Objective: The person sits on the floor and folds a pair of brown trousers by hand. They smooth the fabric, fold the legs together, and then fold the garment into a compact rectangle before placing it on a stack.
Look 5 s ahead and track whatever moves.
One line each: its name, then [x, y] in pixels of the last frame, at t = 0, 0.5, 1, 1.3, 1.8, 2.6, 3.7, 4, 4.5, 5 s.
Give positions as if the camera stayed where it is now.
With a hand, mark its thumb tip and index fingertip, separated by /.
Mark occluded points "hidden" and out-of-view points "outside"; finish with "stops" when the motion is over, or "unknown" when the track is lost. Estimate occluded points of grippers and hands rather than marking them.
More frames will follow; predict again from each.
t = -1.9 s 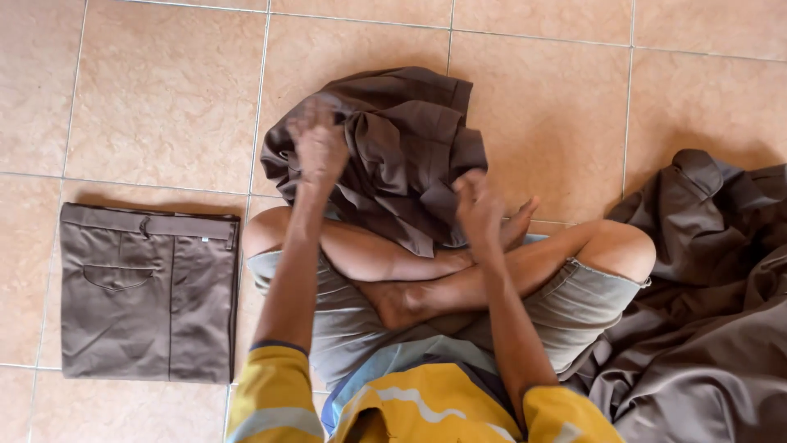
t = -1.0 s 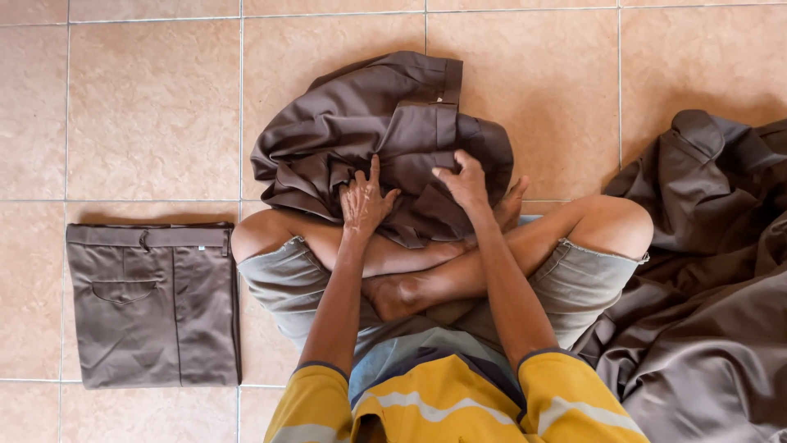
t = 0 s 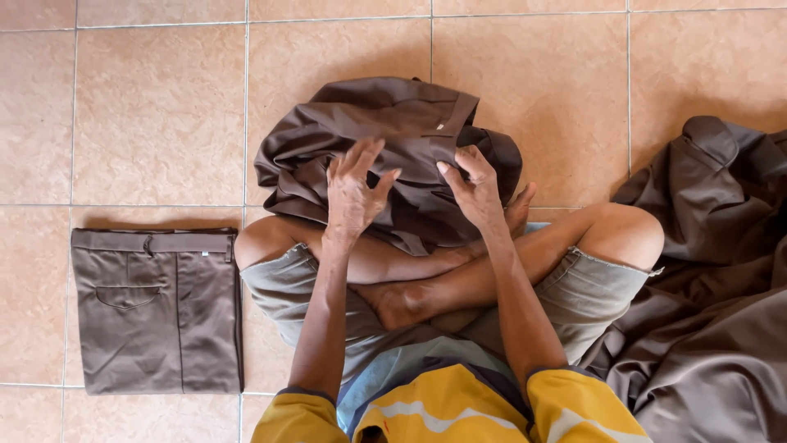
brown trousers: [391, 158] [371, 174] [381, 163] [382, 158] [374, 170] [371, 183] [353, 130] [376, 132] [429, 138] [428, 135]
left hand: [402, 179]/[387, 143] [432, 167]/[440, 143] [271, 101]/[290, 123] [263, 100]/[281, 118] [421, 133]/[421, 126] [437, 144]/[446, 132] [186, 98]/[186, 99] [204, 126]/[197, 134] [254, 165]/[251, 171] [244, 168]/[247, 177]
right hand: [443, 167]/[440, 148] [434, 174]/[431, 152] [460, 192]/[480, 179] [449, 181]/[467, 189] [453, 186]/[444, 152] [450, 172]/[446, 152] [529, 138]/[549, 112] [444, 182]/[447, 173] [521, 142]/[527, 141] [478, 154]/[486, 153]

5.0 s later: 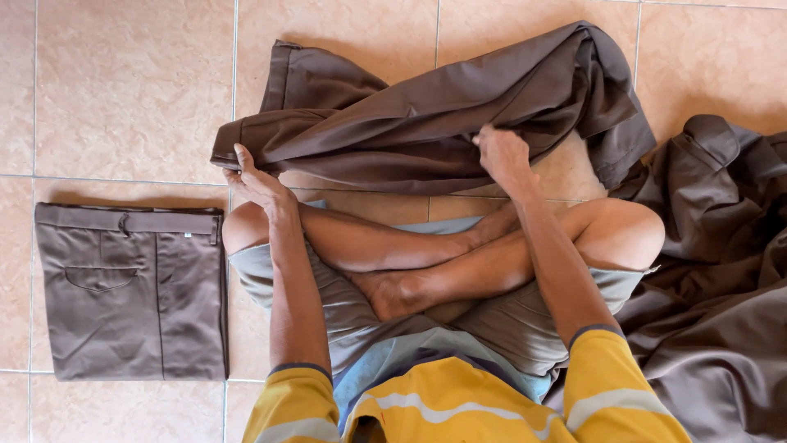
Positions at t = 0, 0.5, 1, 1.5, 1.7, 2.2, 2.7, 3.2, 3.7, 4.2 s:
brown trousers: [430, 121] [416, 131] [414, 134] [417, 139] [418, 143] [416, 130] [431, 137] [419, 126] [361, 156] [377, 159]
left hand: [233, 147]/[236, 156] [232, 148]/[236, 156] [234, 147]/[238, 150] [216, 133]/[211, 146] [216, 143]/[218, 163] [211, 146]/[206, 169] [313, 130]/[256, 124] [355, 114]/[373, 86] [257, 112]/[269, 88] [242, 161]/[245, 146]
right hand: [480, 143]/[488, 143] [470, 135]/[488, 140] [514, 81]/[498, 60] [497, 183]/[489, 164] [488, 178]/[480, 170] [526, 140]/[520, 139] [508, 139]/[500, 136] [451, 141]/[464, 139] [418, 217]/[422, 202] [475, 165]/[470, 159]

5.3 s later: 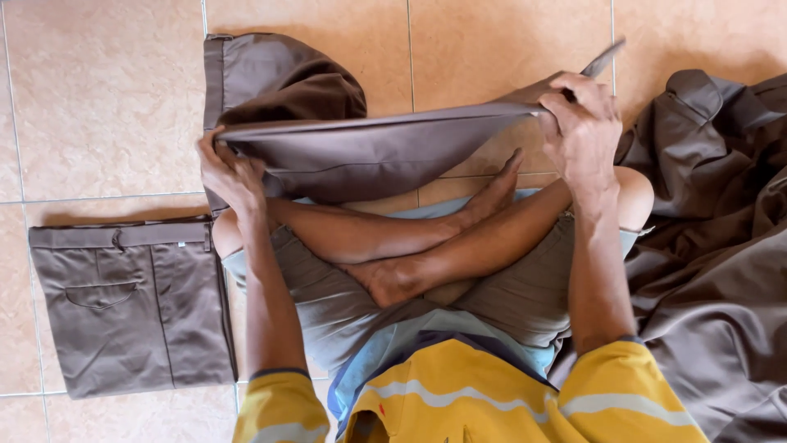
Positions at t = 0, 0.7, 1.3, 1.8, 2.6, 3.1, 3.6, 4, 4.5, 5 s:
brown trousers: [363, 141] [328, 95] [331, 105] [323, 105] [327, 112] [329, 116] [321, 112] [319, 113] [302, 100] [290, 87]
left hand: [215, 144]/[223, 131] [207, 178]/[218, 159] [330, 164]/[311, 138] [267, 107]/[246, 96] [319, 112]/[308, 113] [335, 60]/[332, 55] [343, 50]/[335, 39] [347, 115]/[324, 83] [389, 154]/[386, 165] [302, 108]/[289, 94]
right hand: [548, 108]/[542, 107] [523, 145]/[513, 116] [454, 150]/[458, 137] [499, 112]/[535, 96] [512, 99]/[523, 102] [519, 102]/[525, 104] [519, 89]/[521, 101] [512, 96]/[526, 96] [511, 78]/[522, 81] [539, 55]/[549, 60]

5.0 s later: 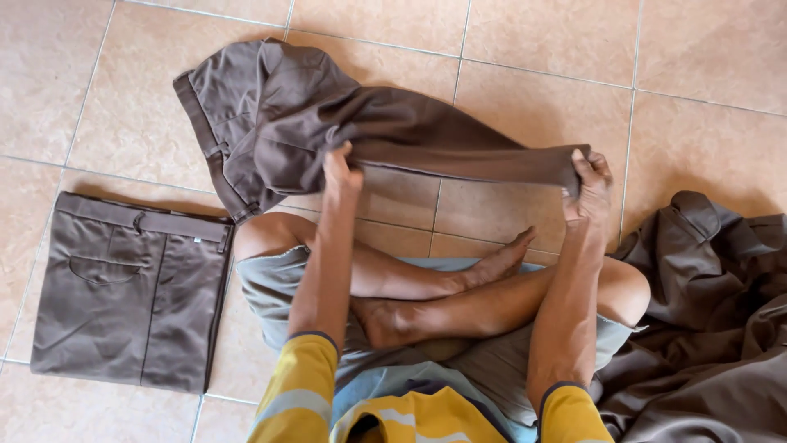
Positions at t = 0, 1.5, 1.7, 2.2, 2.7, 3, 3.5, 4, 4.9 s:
brown trousers: [350, 129] [365, 151] [362, 150] [358, 150] [357, 150] [356, 145] [356, 146] [334, 147] [391, 139]
left hand: [352, 148]/[344, 134] [354, 170]/[304, 155] [365, 165]/[330, 139] [375, 203]/[364, 175] [375, 208]/[363, 176] [376, 204]/[363, 174] [390, 205]/[386, 173] [415, 234]/[421, 215] [405, 214]/[413, 207]
right hand: [576, 153]/[585, 159] [548, 200]/[558, 204] [553, 192]/[553, 200] [543, 177]/[554, 186] [542, 178]/[539, 167] [543, 187]/[551, 193] [548, 192]/[557, 190] [481, 154]/[494, 156] [526, 191]/[552, 183]

